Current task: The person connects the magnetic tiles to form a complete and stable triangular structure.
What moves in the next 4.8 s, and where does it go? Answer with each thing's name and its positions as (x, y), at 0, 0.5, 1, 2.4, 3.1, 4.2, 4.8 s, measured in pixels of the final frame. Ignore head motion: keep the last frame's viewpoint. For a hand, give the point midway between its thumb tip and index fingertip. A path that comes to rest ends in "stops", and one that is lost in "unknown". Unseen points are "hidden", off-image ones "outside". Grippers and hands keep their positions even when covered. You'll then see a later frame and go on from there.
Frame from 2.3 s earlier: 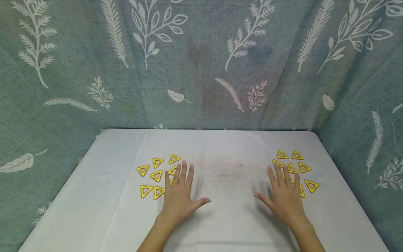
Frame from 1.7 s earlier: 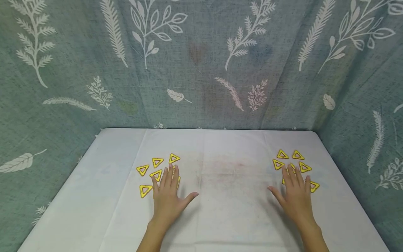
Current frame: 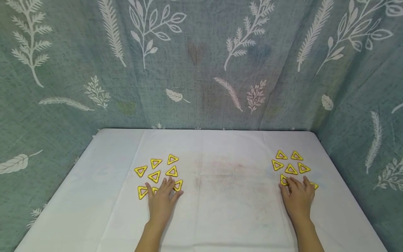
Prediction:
yellow and red triangular magnetic tile: (178, 185) (186, 189) (190, 193) (203, 193) (216, 192) (224, 191) (223, 190)
yellow and red triangular magnetic tile: (285, 180) (279, 182) (274, 186) (256, 191) (246, 191) (234, 191) (232, 191)
left hand: (172, 186) (179, 190) (182, 195) (196, 193) (209, 191) (218, 190) (218, 190)
right hand: (276, 182) (270, 184) (263, 186) (248, 191) (237, 191) (225, 190) (229, 190)

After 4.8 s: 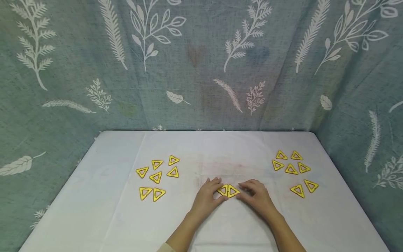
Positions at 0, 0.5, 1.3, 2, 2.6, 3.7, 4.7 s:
yellow and red triangular magnetic tile: (298, 190) (298, 190) (298, 190) (297, 190) (290, 191) (260, 194) (243, 192)
right hand: (229, 190) (248, 187) (282, 186) (290, 189) (281, 189) (251, 192) (234, 191)

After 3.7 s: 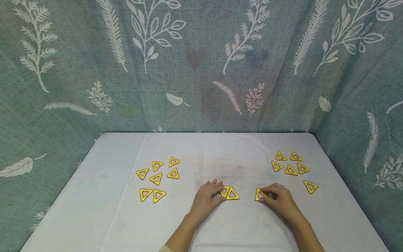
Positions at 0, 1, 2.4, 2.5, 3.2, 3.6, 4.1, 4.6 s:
yellow and red triangular magnetic tile: (260, 195) (243, 193) (240, 194) (240, 193) (241, 194) (240, 193) (239, 191) (238, 190)
right hand: (250, 193) (234, 192) (233, 192) (235, 190) (262, 186) (285, 182) (307, 183) (305, 186)

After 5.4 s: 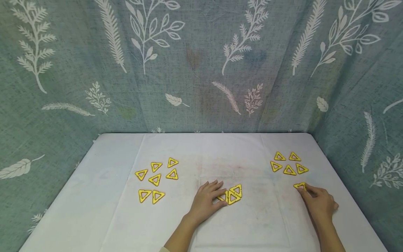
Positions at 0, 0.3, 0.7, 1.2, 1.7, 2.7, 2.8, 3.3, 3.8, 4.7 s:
yellow and red triangular magnetic tile: (223, 198) (223, 198) (223, 197) (223, 197) (223, 198) (224, 198) (224, 198) (223, 199) (223, 207) (221, 212)
yellow and red triangular magnetic tile: (232, 198) (232, 198) (232, 197) (232, 197) (232, 196) (233, 195) (232, 195) (232, 196) (229, 201) (227, 205)
yellow and red triangular magnetic tile: (237, 190) (237, 190) (237, 189) (236, 189) (235, 188) (233, 186) (233, 186) (231, 186) (226, 191) (225, 194)
yellow and red triangular magnetic tile: (301, 188) (296, 188) (289, 190) (281, 192) (272, 194) (245, 199) (242, 199) (240, 199) (238, 203) (236, 206)
right hand: (296, 186) (291, 188) (284, 189) (274, 190) (264, 192) (236, 198) (234, 199) (232, 199) (230, 201) (230, 206)

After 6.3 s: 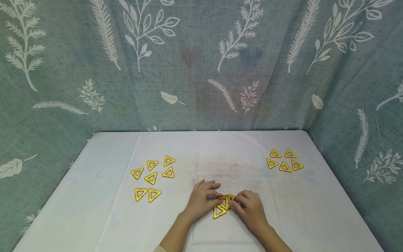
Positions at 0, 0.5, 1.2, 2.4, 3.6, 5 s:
yellow and red triangular magnetic tile: (219, 211) (219, 210) (221, 210) (227, 213) (231, 206) (226, 204)
yellow and red triangular magnetic tile: (222, 197) (222, 195) (222, 195) (220, 203) stops
right hand: (224, 203) (221, 203) (220, 199) (218, 209) (227, 207) (220, 203)

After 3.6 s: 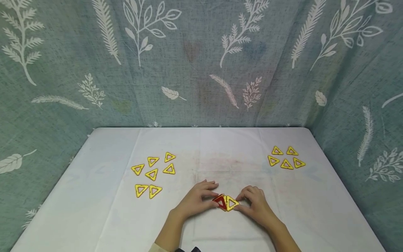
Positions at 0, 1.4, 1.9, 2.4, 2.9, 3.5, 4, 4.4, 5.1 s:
yellow and red triangular magnetic tile: (232, 204) (228, 201) (226, 200) (225, 195) (225, 188) (223, 178) (223, 165) (223, 155) (220, 145)
yellow and red triangular magnetic tile: (220, 202) (222, 202) (221, 199) (222, 193) (222, 186) (221, 176) (221, 163) (220, 154) (218, 143)
yellow and red triangular magnetic tile: (224, 197) (224, 197) (226, 196) (228, 193) (228, 185) (226, 176) (226, 162) (225, 153) (223, 143)
left hand: (212, 199) (213, 200) (213, 199) (214, 194) (214, 188) (212, 177) (212, 164) (212, 155) (209, 146)
right hand: (228, 204) (221, 201) (220, 198) (220, 196) (221, 189) (219, 177) (218, 164) (218, 155) (216, 146)

